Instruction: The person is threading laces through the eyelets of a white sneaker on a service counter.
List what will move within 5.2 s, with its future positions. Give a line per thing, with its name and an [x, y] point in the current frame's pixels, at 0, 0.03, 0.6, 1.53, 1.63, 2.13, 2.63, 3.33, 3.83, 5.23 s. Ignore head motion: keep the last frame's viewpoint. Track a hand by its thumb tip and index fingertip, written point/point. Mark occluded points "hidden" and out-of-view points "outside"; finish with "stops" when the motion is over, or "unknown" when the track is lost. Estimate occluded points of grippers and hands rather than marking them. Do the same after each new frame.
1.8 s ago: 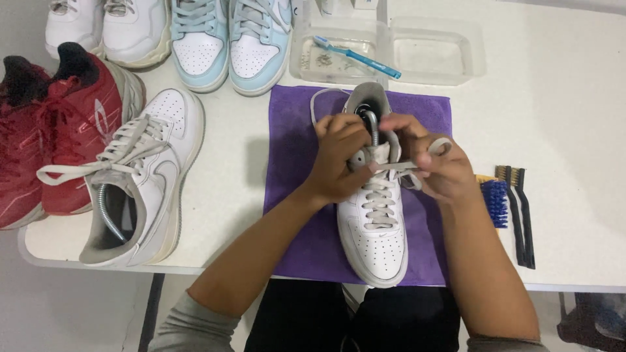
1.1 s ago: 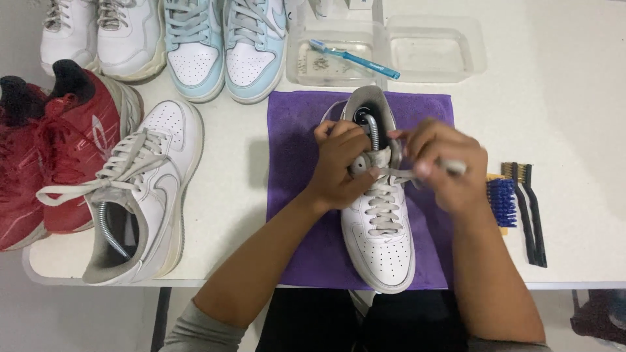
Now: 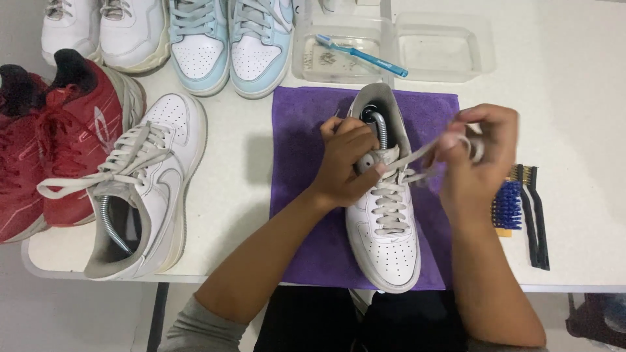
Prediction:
white low-top sneaker: [383, 196] [384, 196] [378, 197] [355, 184] stops
off-white flat shoelace: [411, 160] [410, 161] [384, 184] [366, 172] [363, 175] [378, 159] [361, 171] [360, 175] [381, 165] [362, 171]
left hand: [384, 162]/[375, 160] [383, 162]/[374, 161] [375, 163]/[367, 163] [356, 150]/[345, 150] [357, 150]/[346, 150] [357, 149]/[349, 150] [360, 148]/[348, 150] [358, 149]/[348, 151] [342, 143]/[346, 152] [350, 157]/[348, 168]
right hand: [451, 130]/[463, 125] [442, 135]/[465, 116] [377, 177]/[389, 166] [356, 164]/[387, 163] [362, 152]/[383, 165] [411, 125]/[410, 149] [368, 152]/[374, 160] [361, 158]/[368, 154] [434, 124]/[421, 130] [396, 158]/[382, 153]

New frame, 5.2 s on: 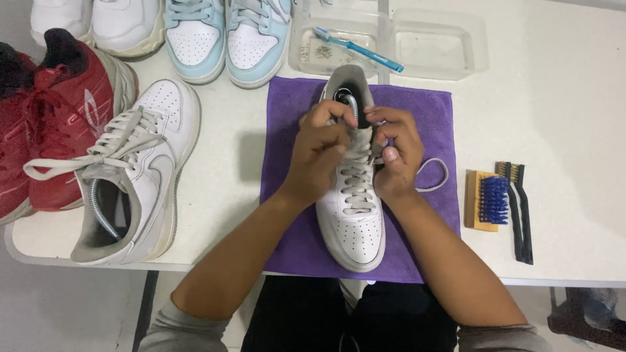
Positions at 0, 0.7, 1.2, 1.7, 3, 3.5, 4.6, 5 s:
off-white flat shoelace: [356, 161] [344, 148] [360, 171] [327, 143] [359, 174] [297, 158] [352, 178] [353, 176]
left hand: [345, 147]/[342, 158] [333, 131]/[331, 140] [358, 148]/[367, 140] [285, 106]/[286, 103] [367, 147]/[371, 145] [225, 79]/[230, 73] [336, 142]/[341, 131] [338, 142]/[345, 131]
right hand: [390, 148]/[376, 145] [386, 149]/[373, 145] [384, 150]/[372, 144] [384, 147]/[369, 145] [384, 144]/[368, 143] [387, 144]/[371, 143] [372, 176]/[381, 185] [351, 169]/[361, 170]

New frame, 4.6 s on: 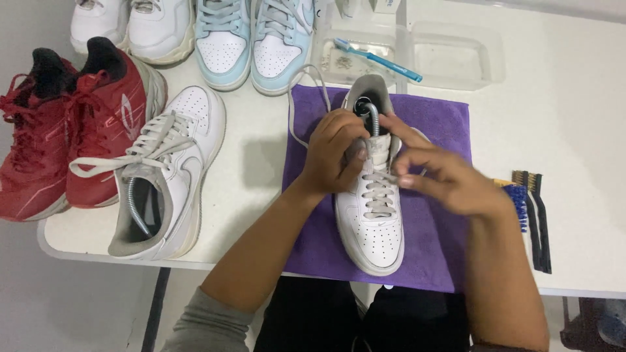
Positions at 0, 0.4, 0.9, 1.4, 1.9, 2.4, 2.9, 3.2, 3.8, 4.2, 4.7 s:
off-white flat shoelace: [378, 183] [377, 181] [378, 182] [384, 174] [380, 176] [400, 167] [394, 169] [403, 160] [384, 169] [405, 160] [394, 171]
right hand: [398, 182]/[406, 190] [375, 174]/[384, 176] [366, 170]/[391, 178] [386, 163]/[393, 177] [374, 163]/[387, 173] [408, 151]/[419, 153] [398, 160]/[390, 171] [459, 128]/[431, 123] [381, 166]/[380, 160] [455, 126]/[429, 124] [403, 169]/[394, 148]

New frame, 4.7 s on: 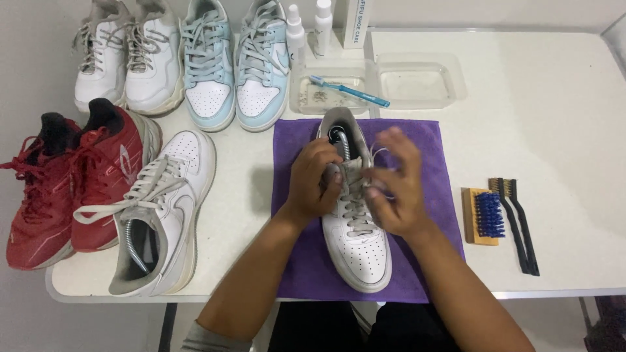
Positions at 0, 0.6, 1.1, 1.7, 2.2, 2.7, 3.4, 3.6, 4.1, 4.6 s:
off-white flat shoelace: [362, 192] [373, 181] [352, 198] [371, 185] [358, 203] [366, 207] [356, 194] [363, 204] [336, 180] [361, 208]
left hand: [338, 171]/[341, 162] [341, 171]/[342, 162] [338, 172]/[341, 163] [337, 172]/[338, 163] [354, 186]/[348, 169] [365, 194]/[362, 183] [347, 181]/[346, 190] [372, 202]/[364, 180] [301, 148]/[326, 162] [361, 193]/[362, 185]
right hand: [370, 189]/[362, 171] [400, 173]/[394, 171] [352, 192]/[349, 181] [422, 148]/[406, 150] [372, 179]/[358, 168] [386, 172]/[368, 169] [388, 171]/[372, 170] [385, 173]/[368, 171] stops

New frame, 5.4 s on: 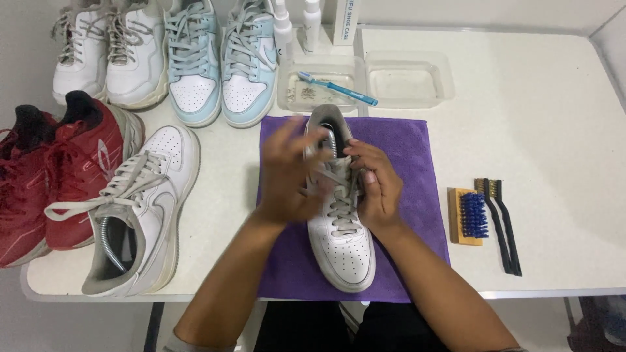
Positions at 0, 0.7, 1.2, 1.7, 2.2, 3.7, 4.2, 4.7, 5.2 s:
off-white flat shoelace: [333, 183] [322, 179] [345, 202] [345, 202] [345, 203] [299, 199] [340, 207] [336, 204] [334, 203]
left hand: [329, 175]/[328, 154] [297, 152]/[322, 147] [346, 191]/[348, 174] [346, 184]/[349, 180] [349, 188]/[346, 183] [279, 149]/[282, 140] [334, 177]/[340, 161] [330, 178]/[324, 174] [328, 175]/[323, 177]
right hand: [372, 171]/[350, 168] [372, 170]/[351, 169] [369, 172]/[351, 168] [369, 170]/[350, 168] [368, 170]/[349, 168] [370, 171]/[352, 169] [364, 172]/[350, 168] [337, 203]/[340, 198] [324, 205]/[340, 198]

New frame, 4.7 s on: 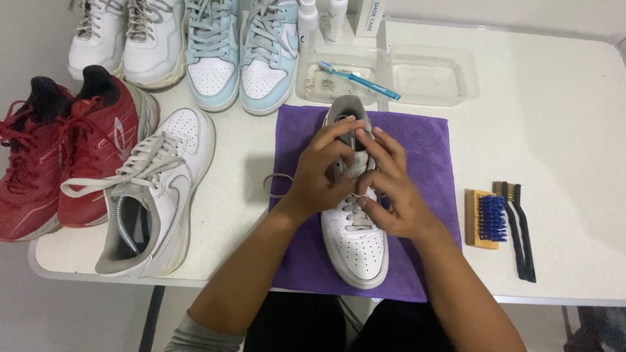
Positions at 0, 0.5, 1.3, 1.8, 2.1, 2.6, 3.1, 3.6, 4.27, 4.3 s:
off-white flat shoelace: [356, 199] [354, 198] [367, 190] [369, 192] [366, 189] [358, 202] [364, 194] [365, 193] [382, 183] [381, 182]
left hand: [352, 172]/[346, 168] [350, 168]/[345, 171] [348, 169]/[346, 165] [351, 168]/[355, 153] [351, 167]/[355, 154] [353, 168]/[355, 154] [353, 168]/[354, 154] stops
right hand: [357, 199]/[360, 193] [343, 200]/[359, 194] [387, 179]/[383, 193] [372, 185]/[367, 189] [352, 186]/[364, 180] [346, 191]/[356, 187] [357, 182]/[352, 182] [371, 203]/[372, 188] [429, 159]/[414, 159] [411, 161]/[404, 162]

